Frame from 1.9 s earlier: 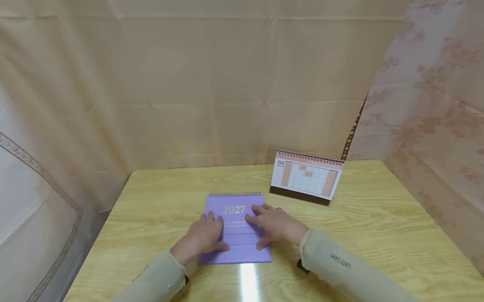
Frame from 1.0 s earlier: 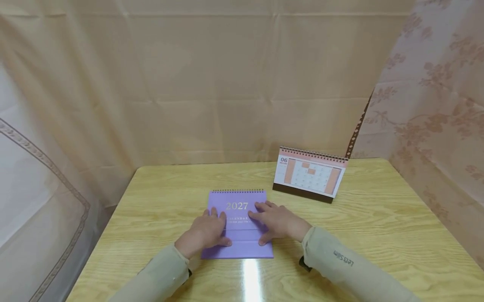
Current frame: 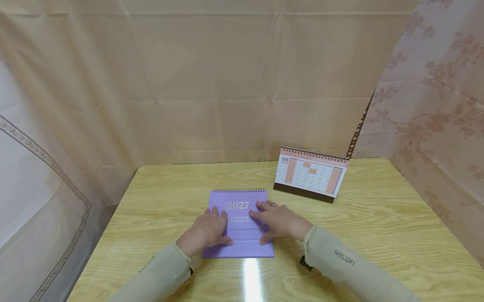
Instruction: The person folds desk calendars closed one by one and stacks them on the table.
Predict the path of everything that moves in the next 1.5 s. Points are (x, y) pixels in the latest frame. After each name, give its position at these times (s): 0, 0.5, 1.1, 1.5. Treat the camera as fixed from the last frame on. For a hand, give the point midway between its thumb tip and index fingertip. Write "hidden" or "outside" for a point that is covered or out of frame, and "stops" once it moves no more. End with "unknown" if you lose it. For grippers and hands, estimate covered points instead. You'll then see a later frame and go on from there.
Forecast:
left hand: (229, 228) (229, 228) (229, 231) (243, 221)

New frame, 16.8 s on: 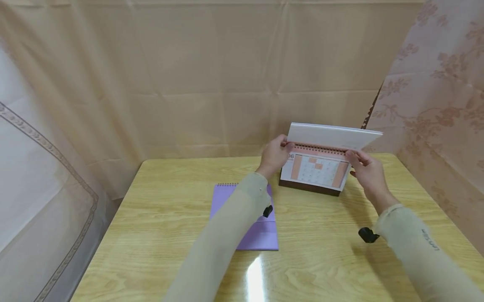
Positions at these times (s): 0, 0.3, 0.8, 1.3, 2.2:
left hand: (294, 143) (293, 142) (288, 144) (288, 150) (287, 160)
right hand: (347, 150) (347, 151) (347, 156) (354, 155) (354, 165)

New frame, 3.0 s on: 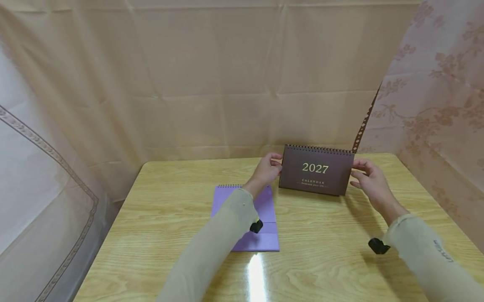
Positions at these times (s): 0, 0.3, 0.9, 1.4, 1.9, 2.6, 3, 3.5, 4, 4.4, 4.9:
left hand: (283, 163) (284, 167) (283, 171) (278, 185) (282, 180) (284, 172) (285, 175) stops
right hand: (351, 168) (347, 175) (341, 185) (341, 184) (340, 183) (340, 183) (342, 183) (343, 183) (341, 186) stops

